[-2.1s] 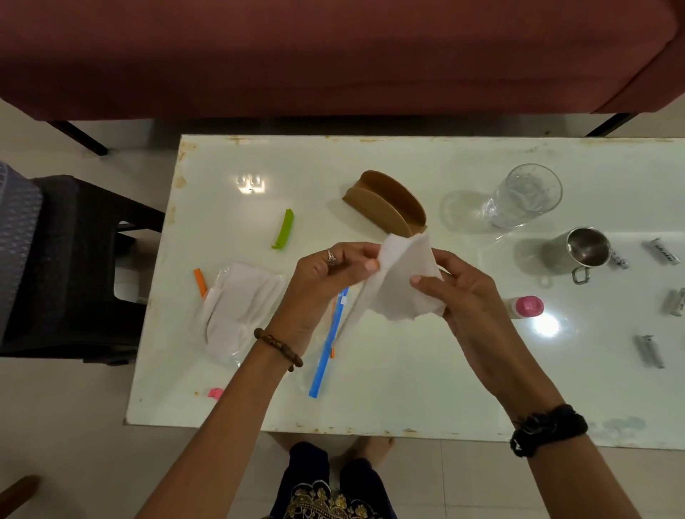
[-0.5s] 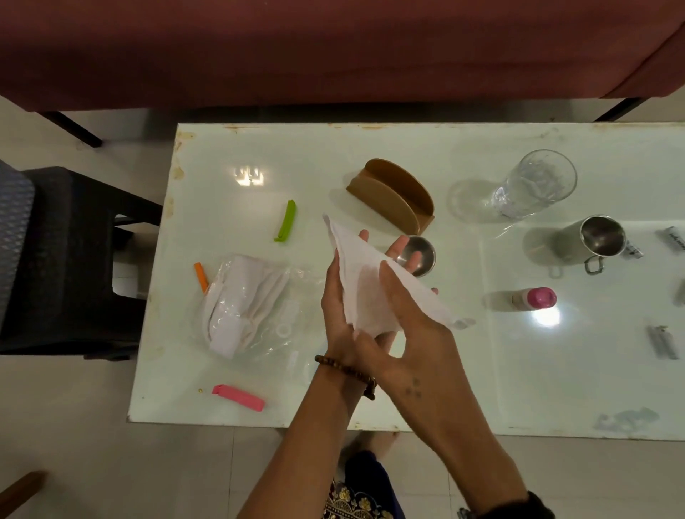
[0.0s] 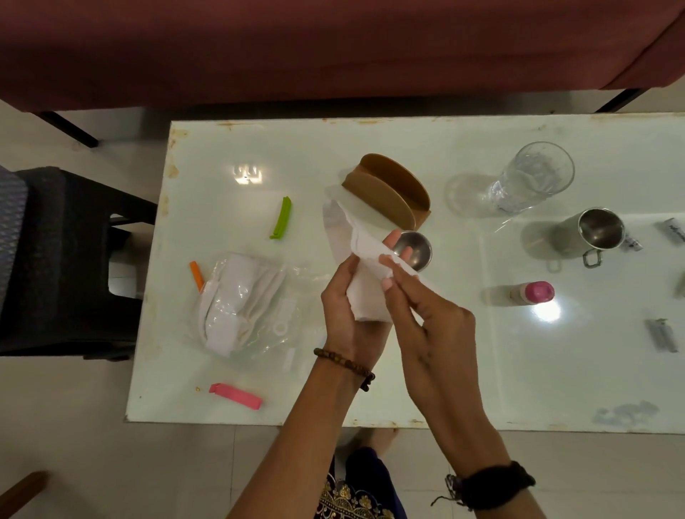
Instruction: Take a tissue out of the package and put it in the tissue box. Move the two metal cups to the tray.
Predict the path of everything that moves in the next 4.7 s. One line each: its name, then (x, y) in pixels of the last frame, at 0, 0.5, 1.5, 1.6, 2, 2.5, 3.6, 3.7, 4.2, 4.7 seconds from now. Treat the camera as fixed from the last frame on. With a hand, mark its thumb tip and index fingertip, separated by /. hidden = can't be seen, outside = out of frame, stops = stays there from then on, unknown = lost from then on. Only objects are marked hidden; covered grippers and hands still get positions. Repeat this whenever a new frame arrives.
white tissue: hidden (377, 248) (398, 160) (392, 167) (396, 176) (418, 177) (429, 181) stops
brown tissue holder: (387, 190) (387, 190) (387, 190) (387, 190) (387, 190) (408, 180) (421, 182) stops
short steel cup: (412, 250) (412, 250) (412, 250) (412, 250) (412, 250) (412, 250) (412, 250) (412, 250) (417, 255) (426, 256)
tall steel cup: (592, 231) (592, 231) (592, 231) (592, 231) (592, 231) (592, 231) (592, 231) (592, 231) (601, 226) (608, 224)

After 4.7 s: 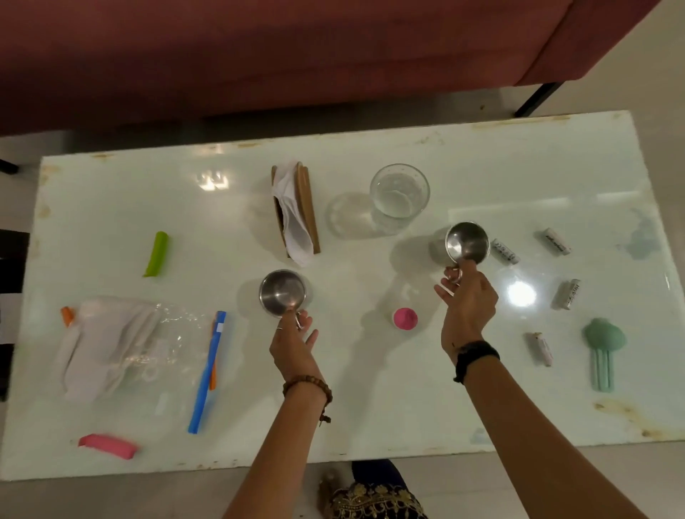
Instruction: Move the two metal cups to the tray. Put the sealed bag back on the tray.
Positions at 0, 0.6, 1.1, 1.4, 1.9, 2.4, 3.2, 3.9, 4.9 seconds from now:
short steel cup: (283, 292) outside outside outside outside stops
tall steel cup: (464, 245) (115, 284) outside outside outside outside stops
clear zip bag of tissues with blue seal: (137, 356) (137, 356) (137, 356) (137, 356) (137, 356) (137, 356) (138, 352) outside (113, 303)
left hand: (296, 311)/(305, 313) (14, 328)/(6, 327) outside outside outside (113, 418)/(112, 356) (163, 428)/(169, 387) outside outside
right hand: (460, 263)/(450, 271) (117, 305)/(122, 312) outside outside outside (111, 324)/(91, 321) (189, 346)/(192, 342) outside outside

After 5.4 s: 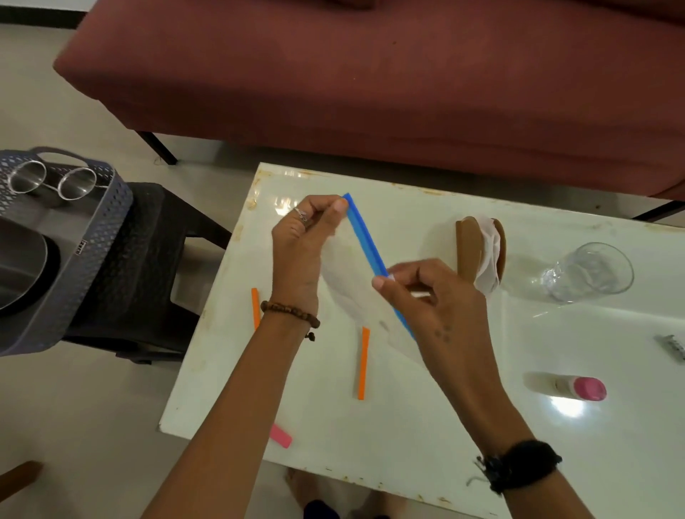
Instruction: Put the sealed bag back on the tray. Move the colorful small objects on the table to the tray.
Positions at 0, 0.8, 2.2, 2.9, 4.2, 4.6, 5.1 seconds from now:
clear zip bag of tissues with blue seal: (364, 278) (186, 237) (31, 170) stops
orange bag clip: (256, 307) (256, 307) (256, 307) (261, 308) (59, 264) stops
orange bag clip: (364, 364) (364, 364) (364, 364) (349, 352) (38, 281) stops
green bag clip: (343, 261) (343, 261) (343, 261) (343, 261) (343, 261) (343, 261) (327, 267)
pink bag clip: (280, 436) (280, 436) (280, 436) (280, 436) (280, 436) (280, 436) (286, 388)
left hand: (341, 198)/(349, 202) (10, 162)/(5, 151) (121, 254)/(102, 225) (267, 331)/(270, 312) (156, 274)/(164, 267) (331, 311)/(344, 272) (318, 283)/(323, 282)
right hand: (377, 276)/(381, 287) (171, 246)/(105, 228) (135, 233)/(129, 225) (346, 360)/(344, 347) (158, 278)/(156, 271) (248, 425)/(282, 380) (281, 385)/(290, 380)

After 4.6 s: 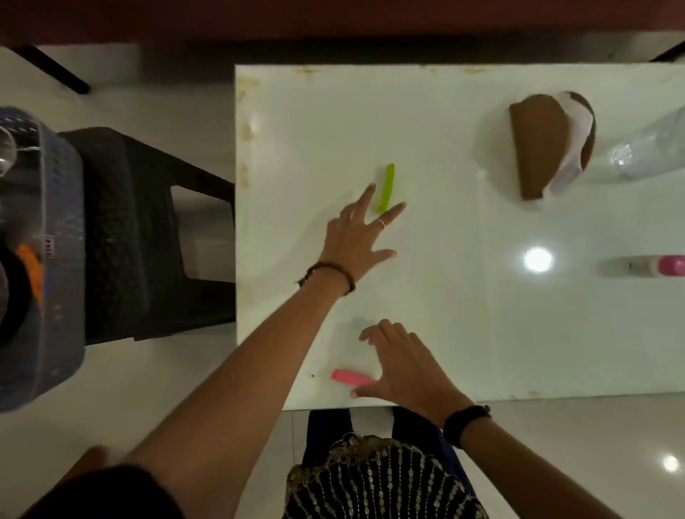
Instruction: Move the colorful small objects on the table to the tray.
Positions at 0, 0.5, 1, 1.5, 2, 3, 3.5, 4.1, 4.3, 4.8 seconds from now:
green bag clip: (386, 187) (377, 200) (70, 225) (17, 282) (27, 286) stops
pink bag clip: (353, 379) (361, 340) (134, 243) (1, 267) (12, 286) stops
small white bottle with pink cap: (664, 265) (664, 265) (664, 265) (664, 265) (664, 265) (664, 265) outside (671, 278) (547, 264) outside
mint green plastic scoop: hidden hidden hidden hidden hidden outside outside outside (658, 242) outside
left hand: (392, 249)/(398, 201) (374, 222)/(376, 218) (84, 259)/(40, 254) (14, 300)/(11, 304) (126, 288)/(124, 291) (675, 301)/outside outside outside (571, 274)/(573, 254) (5, 248)/outside
right hand: (345, 390)/(359, 335) (363, 341)/(366, 333) (113, 250)/(126, 232) outside (147, 270)/(159, 263) outside outside outside (617, 278)/(628, 275) (27, 251)/(46, 251)

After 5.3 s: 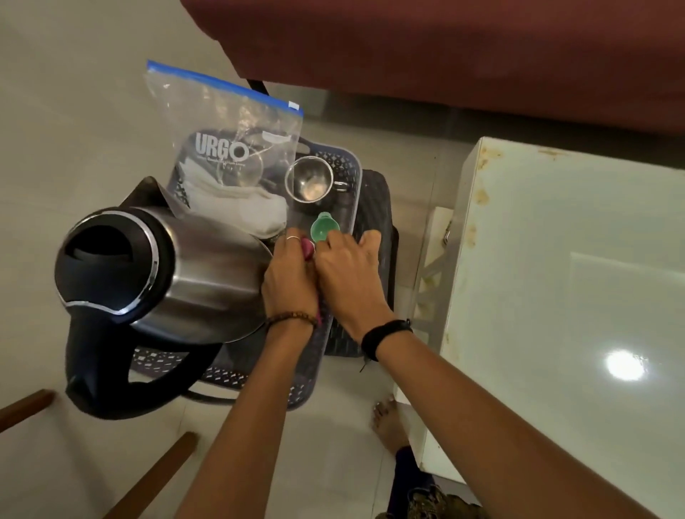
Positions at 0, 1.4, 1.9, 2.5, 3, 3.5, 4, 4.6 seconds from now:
white battery: hidden hidden outside outside (285, 327) hidden hidden hidden
left hand: (306, 250)/(311, 249) outside outside outside (295, 328)/(292, 315) (302, 331)/(300, 319) outside outside
right hand: (327, 250)/(323, 265) outside outside outside (302, 316)/(299, 298) (306, 316)/(306, 315) outside outside

